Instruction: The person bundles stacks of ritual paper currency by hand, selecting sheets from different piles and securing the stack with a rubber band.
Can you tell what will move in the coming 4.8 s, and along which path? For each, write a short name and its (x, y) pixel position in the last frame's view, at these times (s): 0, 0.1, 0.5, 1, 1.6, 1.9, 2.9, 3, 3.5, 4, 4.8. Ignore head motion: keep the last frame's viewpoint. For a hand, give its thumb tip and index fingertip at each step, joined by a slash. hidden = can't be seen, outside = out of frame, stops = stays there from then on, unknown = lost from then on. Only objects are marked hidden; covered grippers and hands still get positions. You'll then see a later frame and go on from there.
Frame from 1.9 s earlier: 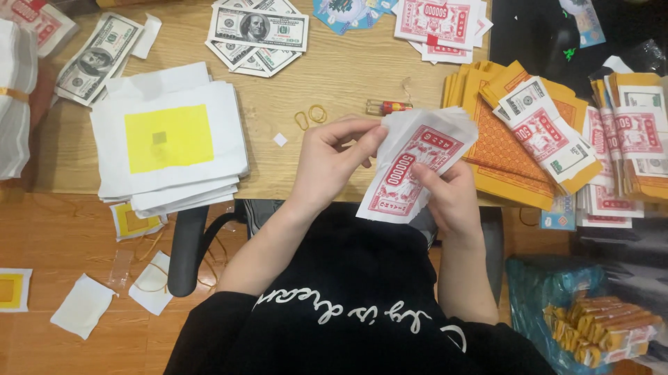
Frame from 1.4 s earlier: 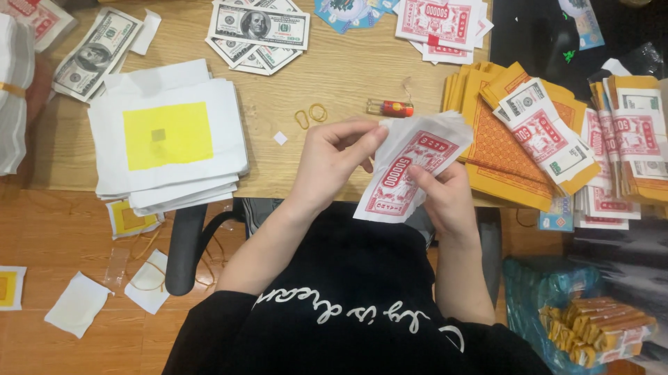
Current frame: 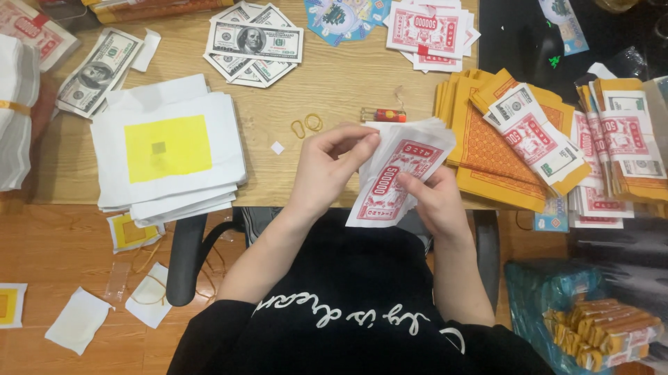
stack of red-printed paper notes: (400, 175) (400, 174) (406, 169) (400, 179) (377, 160) (371, 150) (370, 135) (379, 155) (400, 174) stops
batch of red-printed paper notes: hidden hidden hidden hidden (377, 124) (374, 119) (436, 39) stops
left hand: (378, 138)/(379, 129) (376, 142)/(376, 128) (389, 184)/(394, 157) (381, 179)/(387, 170) (366, 151)/(365, 145) (360, 138)/(360, 135) (363, 131)/(357, 127) (358, 135)/(358, 137) (369, 146)/(374, 140) (377, 151)/(379, 137) (372, 152)/(368, 125)
right hand: (394, 176)/(392, 161) (395, 177)/(393, 162) (397, 174)/(399, 160) (396, 154)/(397, 134) (386, 125)/(389, 103) (398, 120)/(390, 112) (379, 142)/(382, 130) (379, 154)/(383, 145) (407, 168)/(401, 161) (408, 166)/(397, 155) (409, 167)/(398, 152)

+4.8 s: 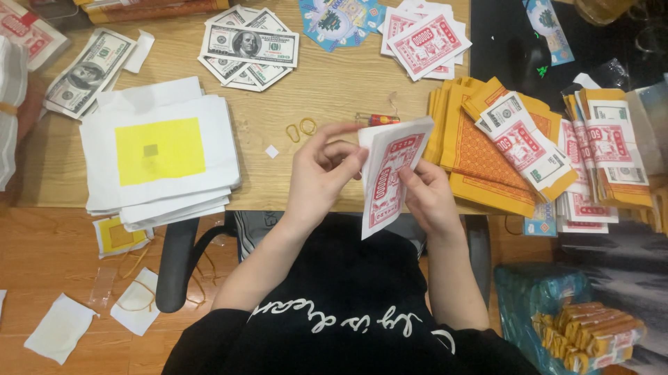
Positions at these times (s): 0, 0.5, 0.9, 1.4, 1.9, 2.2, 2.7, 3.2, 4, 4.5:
left hand: (366, 152)/(362, 125) (367, 156)/(366, 141) (376, 165)/(372, 155) (364, 154)/(361, 140) (371, 160)/(371, 148) (361, 154)/(363, 150) (358, 151)/(360, 143) (362, 154)/(369, 144) (365, 159)/(369, 147) (366, 160)/(364, 148)

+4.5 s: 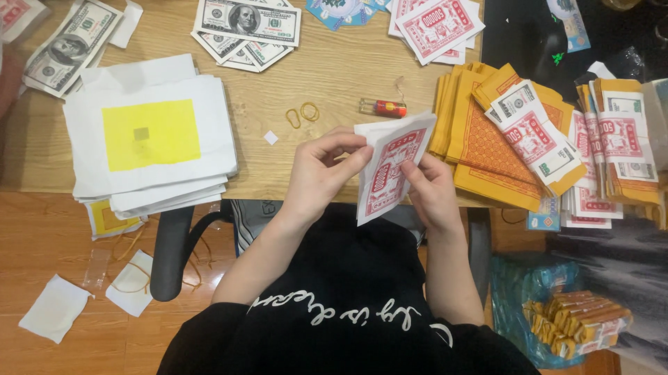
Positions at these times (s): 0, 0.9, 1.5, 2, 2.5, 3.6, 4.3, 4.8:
stack of red-printed paper notes: (394, 167) (391, 180) (375, 169) (332, 114) (331, 95) (386, 144) (384, 152) (379, 145)
batch of red-printed paper notes: hidden (398, 150) (383, 141) (495, 40) (432, 23) stops
left hand: (373, 150)/(372, 138) (390, 188)/(393, 164) (368, 165)/(379, 150) (315, 118)/(322, 115) (326, 98)/(324, 101) (367, 119)/(367, 108) (360, 133)/(365, 111) (354, 120)/(333, 79)
right hand: (402, 160)/(395, 148) (410, 168)/(407, 144) (388, 141)/(392, 136) (516, 26)/(514, 20) outside (401, 121)/(400, 111) (397, 127)/(390, 120) (396, 125)/(391, 117)

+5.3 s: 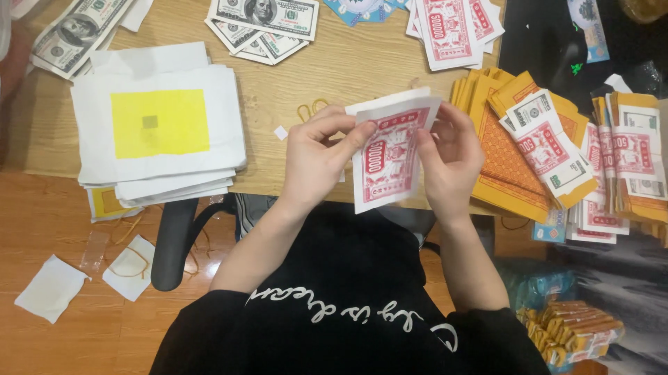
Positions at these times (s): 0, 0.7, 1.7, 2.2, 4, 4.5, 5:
stack of red-printed paper notes: (390, 152) (384, 142) (382, 143) (377, 153) (462, 11) (455, 21) (461, 10)
left hand: (373, 127)/(371, 126) (370, 127)/(363, 130) (358, 121)/(358, 101) (368, 131)/(372, 122) (340, 95)/(341, 83) (340, 101)/(347, 93) (336, 98)/(343, 94)
right hand: (414, 130)/(436, 102) (419, 124)/(415, 119) (415, 131)/(405, 127) (411, 131)/(402, 124) outside (425, 37)/(431, 6) (381, 15)/outside

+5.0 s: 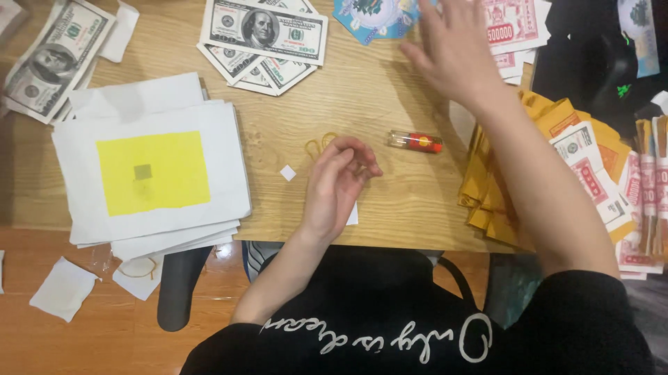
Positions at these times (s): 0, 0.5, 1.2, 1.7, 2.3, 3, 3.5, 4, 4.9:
banded bundle of ritual money: (591, 179) (606, 192) (621, 204) (608, 192) outside hidden hidden hidden outside
orange patterned joss paper sheets: (527, 182) (527, 182) (527, 182) (527, 182) (527, 182) (540, 160) hidden hidden (489, 168)
white joss sheets with yellow square: (153, 173) (153, 173) (153, 173) (153, 173) (153, 173) (153, 173) (164, 176) (155, 174) (401, 199)
left hand: (351, 154)/(359, 150) (359, 159)/(365, 158) (377, 174)/(381, 172) (293, 181)/(301, 179) (201, 163)/(200, 151) (152, 174)/(146, 144) (167, 194)/(173, 140) (170, 214)/(182, 175) (375, 179)/(362, 185)
right hand: (402, 43)/outside (469, 67)/(471, 12) (570, 211)/(611, 163) (566, 205)/(606, 158) outside (546, 201)/(539, 194) unknown

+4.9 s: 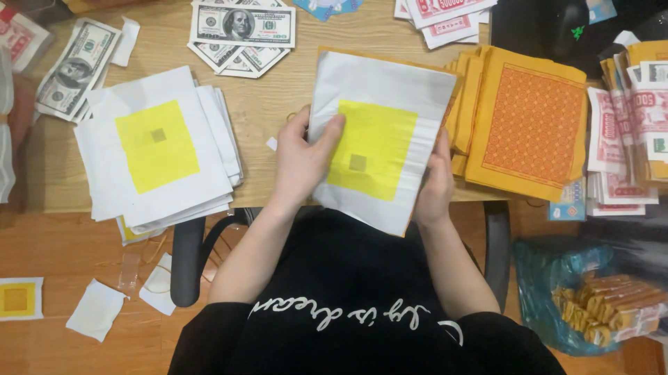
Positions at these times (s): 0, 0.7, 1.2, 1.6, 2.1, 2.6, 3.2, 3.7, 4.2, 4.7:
orange patterned joss paper sheets: (451, 104) (396, 96) (453, 166) (457, 130) (539, 247) (435, 158) (322, 113) (265, 52) (259, 77) (230, 75)
white joss sheets with yellow square: (376, 146) (380, 170) (415, 193) (411, 173) (471, 227) (435, 168) (365, 149) (368, 142) (346, 119) (300, 64)
blue paper banknote: (328, 4) (328, 4) (328, 4) (328, 4) (328, 4) (328, 4) (328, 4) outside (312, 30) (294, 109)
left hand: (342, 119)/(333, 129) (359, 159)/(360, 139) (359, 196)/(368, 179) (343, 170)/(352, 161) (388, 182)/(414, 163) (401, 156)/(408, 133) (334, 128)/(338, 117) (331, 119)/(340, 105) (296, 114)/(304, 102) (270, 102)/(259, 102)
right hand: (423, 155)/(425, 115) (415, 169)/(427, 128) (473, 171)/(445, 156) (487, 168)/(473, 148) (507, 151)/(482, 155) (445, 122)/(432, 88) outside outside unknown

